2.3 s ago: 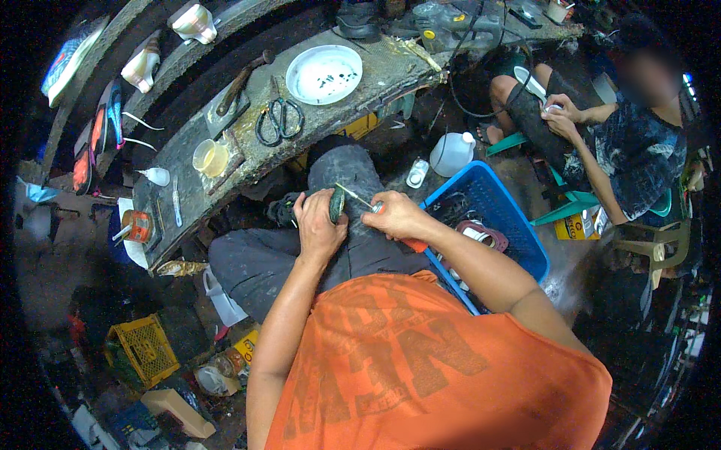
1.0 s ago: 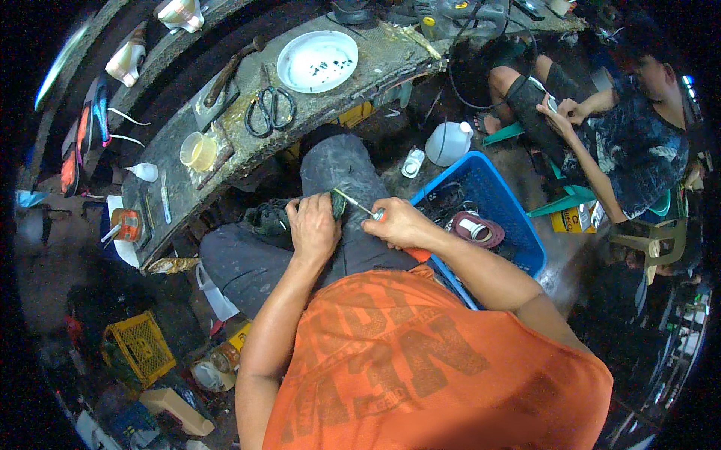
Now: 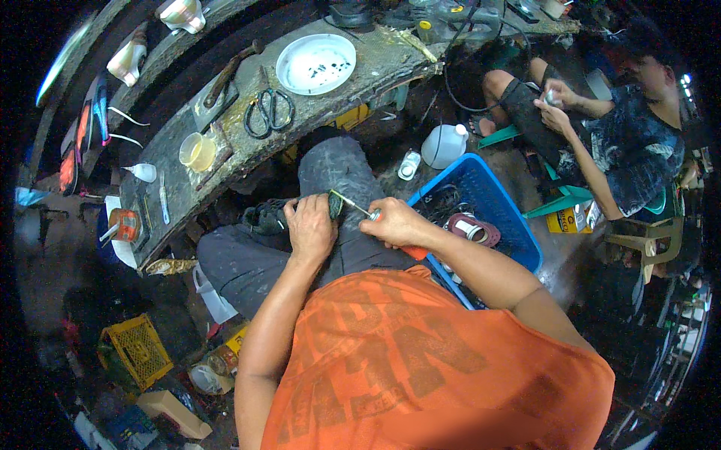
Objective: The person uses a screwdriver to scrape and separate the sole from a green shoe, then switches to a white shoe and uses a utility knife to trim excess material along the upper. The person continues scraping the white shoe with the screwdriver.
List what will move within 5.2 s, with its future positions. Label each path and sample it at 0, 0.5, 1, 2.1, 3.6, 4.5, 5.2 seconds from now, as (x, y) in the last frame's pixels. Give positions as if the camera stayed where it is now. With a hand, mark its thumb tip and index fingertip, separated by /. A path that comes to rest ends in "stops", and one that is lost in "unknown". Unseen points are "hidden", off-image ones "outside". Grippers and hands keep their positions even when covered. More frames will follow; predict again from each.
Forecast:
green knit shoe with white bottom: (279, 217) (276, 214) (276, 210) (279, 209) (301, 215) (310, 225) (310, 206)
orange-handled screwdriver-like tool: (393, 232) (394, 218) (391, 213) (393, 216) (385, 214) (365, 200) (377, 198)
left hand: (329, 215)/(325, 195) (326, 202)/(321, 180) (333, 201)/(327, 180) (333, 201)/(329, 184) (329, 207)/(323, 167) (329, 203)/(320, 189) (321, 176)/(305, 157)
right hand: (361, 227)/(372, 226) (361, 203)/(369, 202) (358, 204)/(365, 201) (361, 206)/(369, 205) (352, 200)/(362, 197) (340, 204)/(353, 190) (346, 164)/(356, 171)

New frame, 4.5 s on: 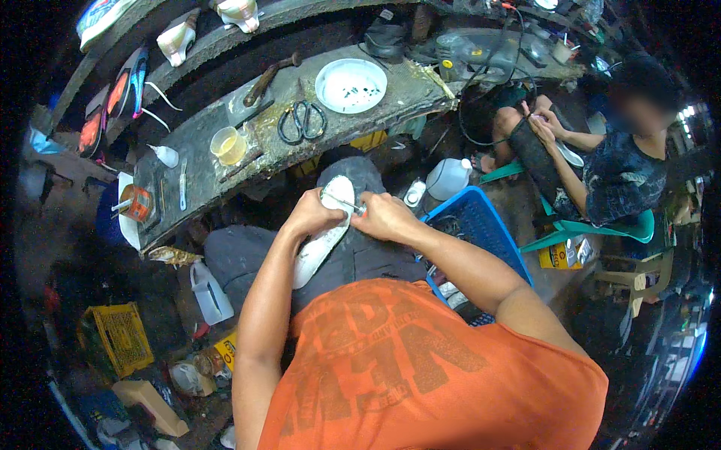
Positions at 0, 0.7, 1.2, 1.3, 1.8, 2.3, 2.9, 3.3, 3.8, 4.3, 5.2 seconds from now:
green knit shoe with white bottom: (322, 234) (327, 216) (317, 224) (313, 226) (295, 251) (303, 249) (303, 254) (306, 253) (299, 257) (301, 263) (363, 30)
orange-handled screwdriver-like tool: (377, 217) (389, 217) (373, 226) (369, 224) (346, 262) (346, 255) (344, 280) (342, 275) (385, 230) (434, 125) (399, 73)
left hand: (344, 215)/(335, 203) (342, 188)/(327, 170) (261, 164)/(284, 156) (273, 165)/(287, 148) (252, 277)/(277, 229) (269, 255)/(305, 240) (276, 257)/(303, 243) (280, 256)/(306, 243) (267, 257)/(300, 248) (258, 275)/(293, 258) (263, 208)/(269, 197)
right hand: (354, 218)/(367, 207) (366, 180)/(372, 189) (341, 200)/(343, 195) (336, 196)/(340, 192) (321, 247)/(314, 235) (332, 271)/(334, 249) (342, 287)/(346, 271) (339, 283)/(342, 266) (360, 224)/(365, 208) (420, 133)/(431, 128) (413, 55)/(432, 35)

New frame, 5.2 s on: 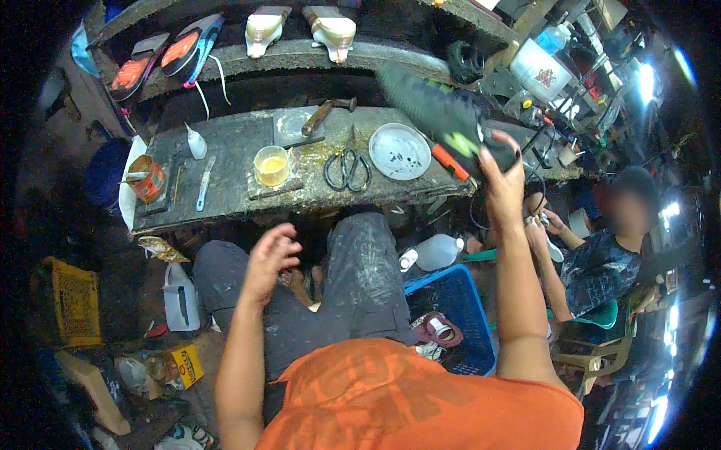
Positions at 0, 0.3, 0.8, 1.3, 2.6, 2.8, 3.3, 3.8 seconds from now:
green knit shoe with white bottom: (442, 112) (432, 35) (429, 46) (429, 46) hidden hidden hidden hidden
orange-handled screwdriver-like tool: (449, 162) (449, 162) (449, 162) (449, 162) (428, 280) (455, 271) (422, 279) (400, 229)
white shoe with orange stripes: (331, 32) (331, 32) (332, 27) (319, 189) (354, 304) (354, 304) (354, 304) (351, 293)
left hand: (285, 240)/(290, 230) (311, 255)/(306, 262) (338, 297)/(322, 266) (256, 231)/(282, 179) (361, 265)/(353, 273) (323, 231)/(317, 260) (327, 240)/(319, 249) (349, 325)/(345, 267)
right hand: (477, 153)/(490, 136) (418, 45)/(450, 44) (318, 47)/(362, 30) (332, 268)/(353, 211) (429, 305)/(421, 274) (445, 295)/(443, 267) (408, 283)/(408, 271) (388, 237)/(387, 199)

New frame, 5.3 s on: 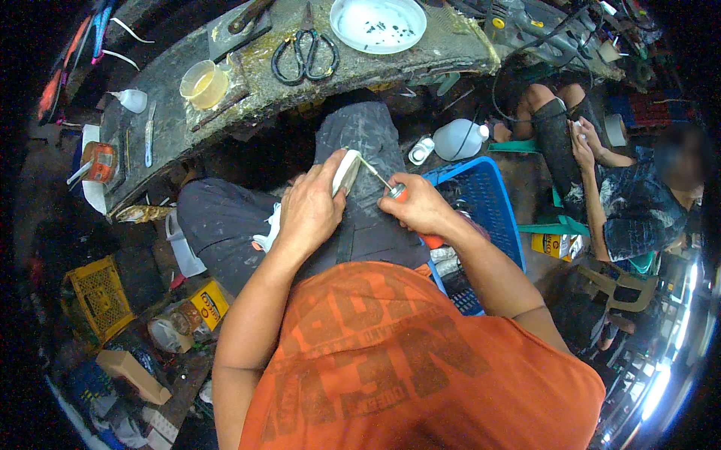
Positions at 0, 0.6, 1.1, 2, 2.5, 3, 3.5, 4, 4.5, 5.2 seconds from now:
orange-handled screwdriver-like tool: (408, 207) (400, 205) (396, 206) (392, 214) (376, 208) (363, 215) (360, 225) (361, 223) (358, 225) (369, 221)
white shoe with orange stripes: (321, 197) (319, 199) (319, 199) (308, 216) (303, 206) (301, 207) (302, 207) (303, 208) (302, 208) (297, 227)
left hand: (339, 190)/(340, 151) (338, 190)/(343, 151) (338, 190)/(342, 152) (329, 203)/(325, 154) (320, 200)/(319, 158) (320, 202)/(317, 163) (320, 198)/(311, 160) (320, 200)/(309, 167) (324, 201)/(303, 158) (282, 158)/(287, 168)
right hand: (382, 203)/(390, 195) (379, 205)/(389, 191) (376, 209)/(387, 194) (376, 212)/(389, 195) (360, 200)/(376, 183) (357, 208)/(371, 188) (353, 214)/(367, 194) stops

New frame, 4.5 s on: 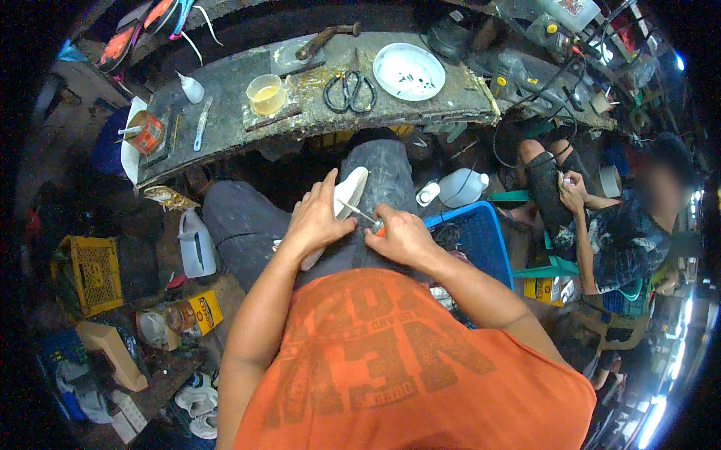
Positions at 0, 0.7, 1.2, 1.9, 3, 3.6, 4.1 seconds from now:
orange-handled screwdriver-like tool: (380, 228) (387, 224) (390, 222) (398, 224) (394, 228) stops
left hand: (345, 217)/(332, 178) (318, 171)/(320, 181) (327, 203)/(311, 172) (342, 228)/(333, 182) (347, 230)/(338, 183) (345, 228)/(333, 183) (346, 228)/(332, 184)
right hand: (369, 233)/(381, 217) (371, 230)/(381, 214) (372, 228)/(384, 212) (383, 228)/(395, 214) (383, 229)/(395, 218) stops

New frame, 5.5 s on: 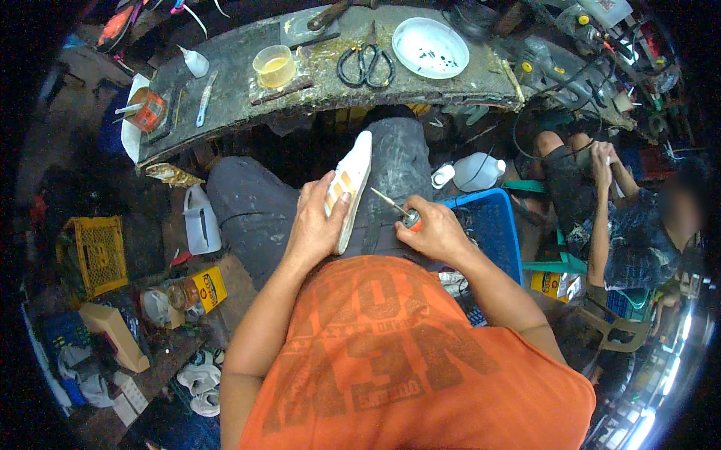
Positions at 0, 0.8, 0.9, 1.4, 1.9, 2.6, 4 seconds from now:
orange-handled screwdriver-like tool: (412, 220) (411, 225) (412, 225) (408, 223) (408, 221) (407, 225) (445, 215)
white shoe with orange stripes: (347, 190) (353, 198) (353, 198) (353, 198) (354, 198) (355, 197) (331, 184)
left hand: (351, 201)/(331, 170) (357, 182)/(341, 171) (357, 181)/(342, 171) (358, 182)/(341, 172) (360, 181)/(342, 171) (360, 182)/(343, 170) (330, 188)/(320, 160)
right hand: (399, 226)/(407, 208) (398, 229)/(408, 214) (398, 229)/(408, 214) (397, 227)/(409, 216) (397, 226)/(408, 214) (395, 228)/(407, 216) (436, 219)/(436, 191)

